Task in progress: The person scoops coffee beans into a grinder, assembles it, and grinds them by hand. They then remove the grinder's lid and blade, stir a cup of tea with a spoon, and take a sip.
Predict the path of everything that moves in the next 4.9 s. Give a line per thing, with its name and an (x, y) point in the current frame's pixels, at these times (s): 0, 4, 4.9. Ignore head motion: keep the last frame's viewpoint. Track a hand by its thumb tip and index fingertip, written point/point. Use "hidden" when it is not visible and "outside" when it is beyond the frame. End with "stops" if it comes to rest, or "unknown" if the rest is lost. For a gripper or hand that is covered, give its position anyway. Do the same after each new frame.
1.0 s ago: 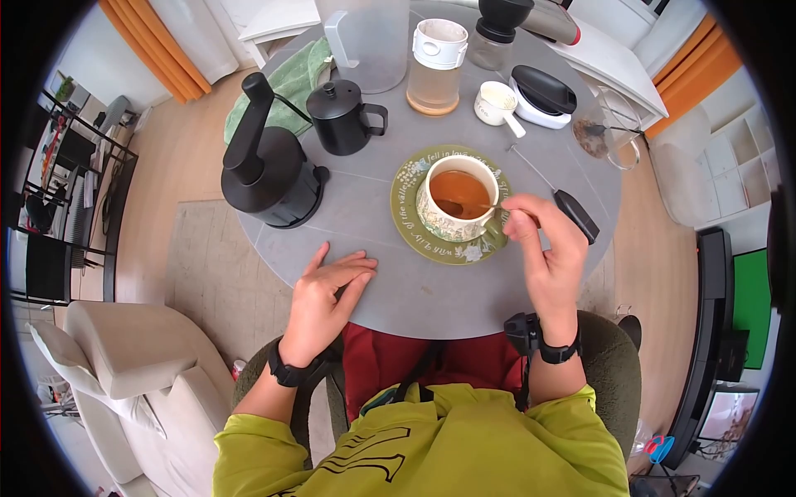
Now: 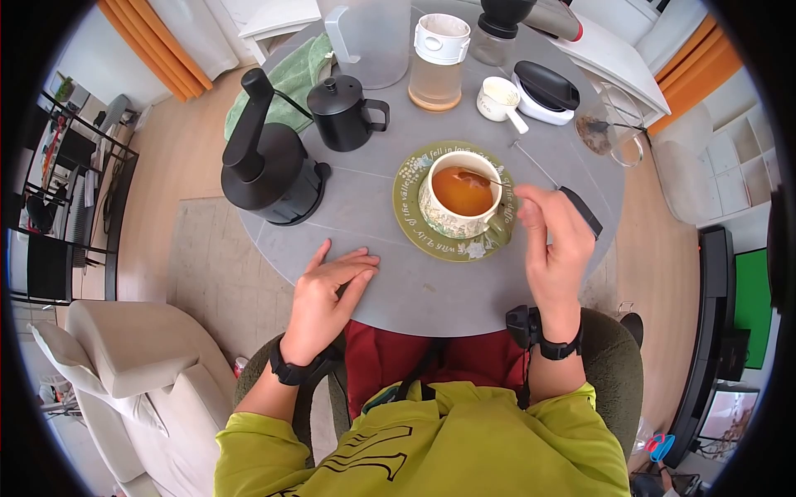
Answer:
gold spoon: (500, 184) (475, 196) (509, 193)
right hand: (524, 204)/(519, 193) (506, 218)/(501, 206) (534, 213)/(532, 200)

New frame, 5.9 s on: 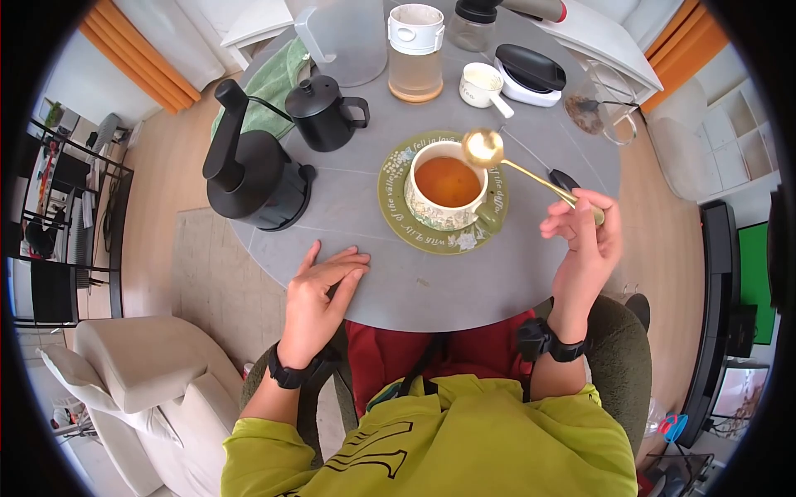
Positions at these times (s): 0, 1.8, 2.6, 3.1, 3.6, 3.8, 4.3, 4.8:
gold spoon: (537, 179) (497, 178) stops
floral teacup with green handle: (446, 185) (446, 188) (413, 288) (425, 266) (445, 267) (448, 265) (454, 256) (447, 265)
right hand: (581, 200)/(573, 191) (493, 208)/(484, 230) (529, 330)/(512, 308) (562, 287)/(520, 286) (537, 312)/(531, 295) (553, 301)/(534, 291) (551, 292)/(531, 288) (563, 297)/(535, 294)

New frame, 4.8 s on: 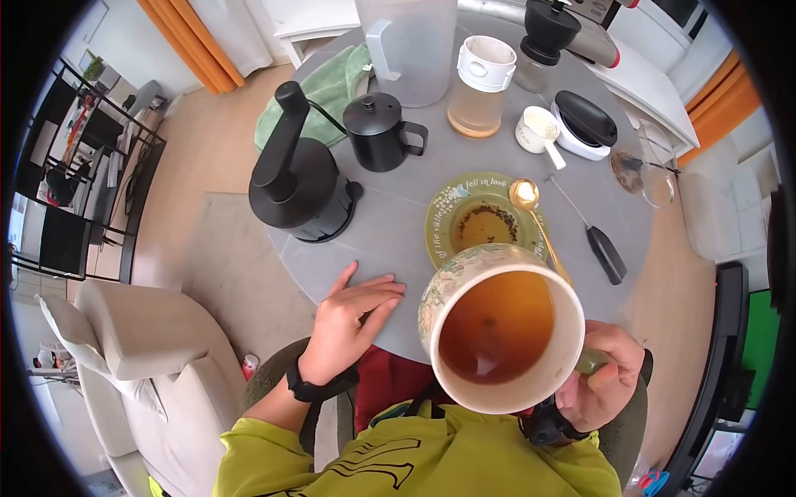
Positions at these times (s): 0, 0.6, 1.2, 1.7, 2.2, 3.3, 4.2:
floral teacup with green handle: (501, 329) (510, 324) (517, 229) (497, 230) stops
right hand: (592, 369)/(565, 358) (617, 368)/(572, 355) (578, 274)/(551, 282) (550, 264)/(529, 276) (543, 263)/(523, 275) (541, 278)/(544, 261) (572, 265)/(570, 247)

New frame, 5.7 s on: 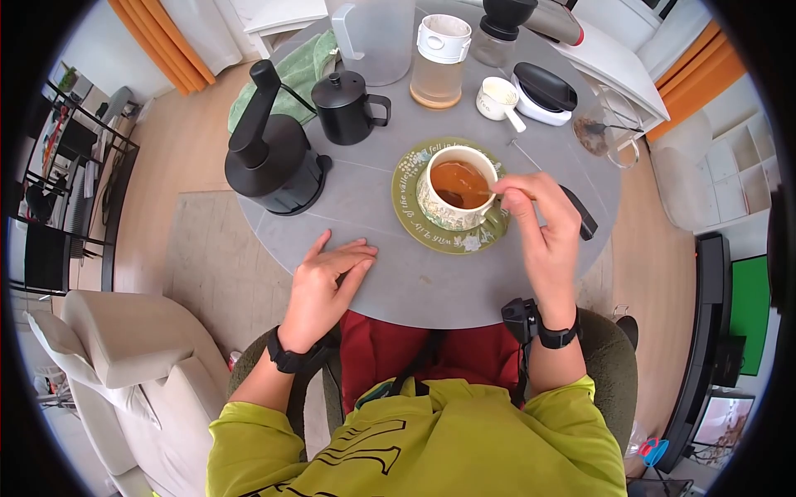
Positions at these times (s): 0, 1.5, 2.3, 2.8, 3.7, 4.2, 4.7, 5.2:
gold spoon: (488, 195) (486, 179) (495, 178) (481, 185) (500, 182) (508, 184) (498, 201) (494, 188)
right hand: (506, 190)/(502, 187) (502, 192)/(501, 184) (511, 191)/(513, 185) (496, 198)/(494, 186) (519, 192)/(517, 186) (526, 196)/(525, 188) (513, 202)/(514, 196) (510, 194)/(509, 188)

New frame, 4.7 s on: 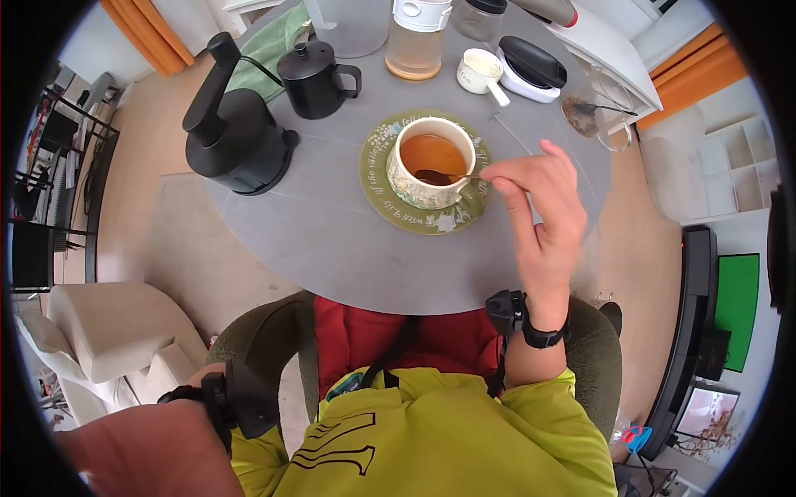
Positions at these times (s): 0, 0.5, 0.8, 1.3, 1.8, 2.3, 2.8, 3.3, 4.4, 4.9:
gold spoon: (473, 176) (469, 163) (475, 157) (477, 151) (453, 156) (457, 175) (486, 170) (477, 151) (460, 179) (478, 174)
right hand: (491, 178)/(491, 171) (488, 169)/(487, 163) (491, 165)/(491, 159) (493, 162)/(492, 154) (475, 170)/(471, 160) (488, 180)/(485, 174) (510, 175)/(508, 170) (502, 172)/(499, 165) (478, 190)/(479, 179) (502, 180)/(501, 174)

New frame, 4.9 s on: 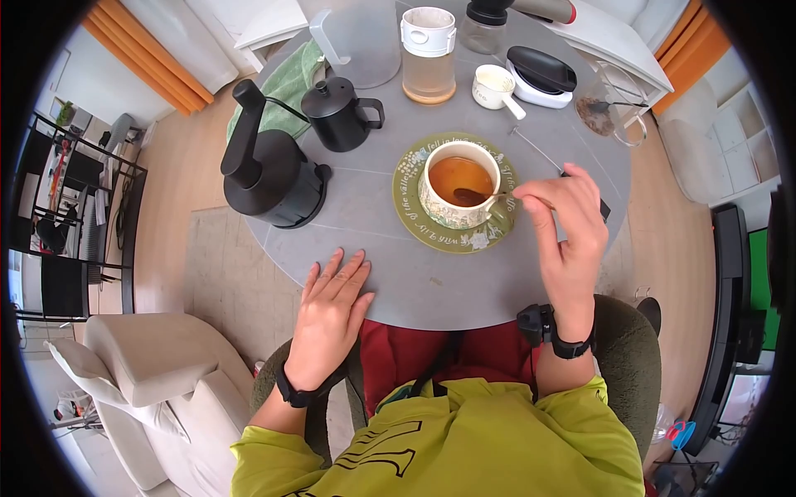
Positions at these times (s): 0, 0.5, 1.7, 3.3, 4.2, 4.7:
gold spoon: (502, 194) (498, 175) (478, 186) (521, 165) (507, 172) (507, 172)
right hand: (525, 197)/(523, 192) (513, 191)/(514, 180) (500, 203)/(497, 189) (551, 198)/(544, 189) (521, 218)/(526, 208) (498, 209)/(495, 232)

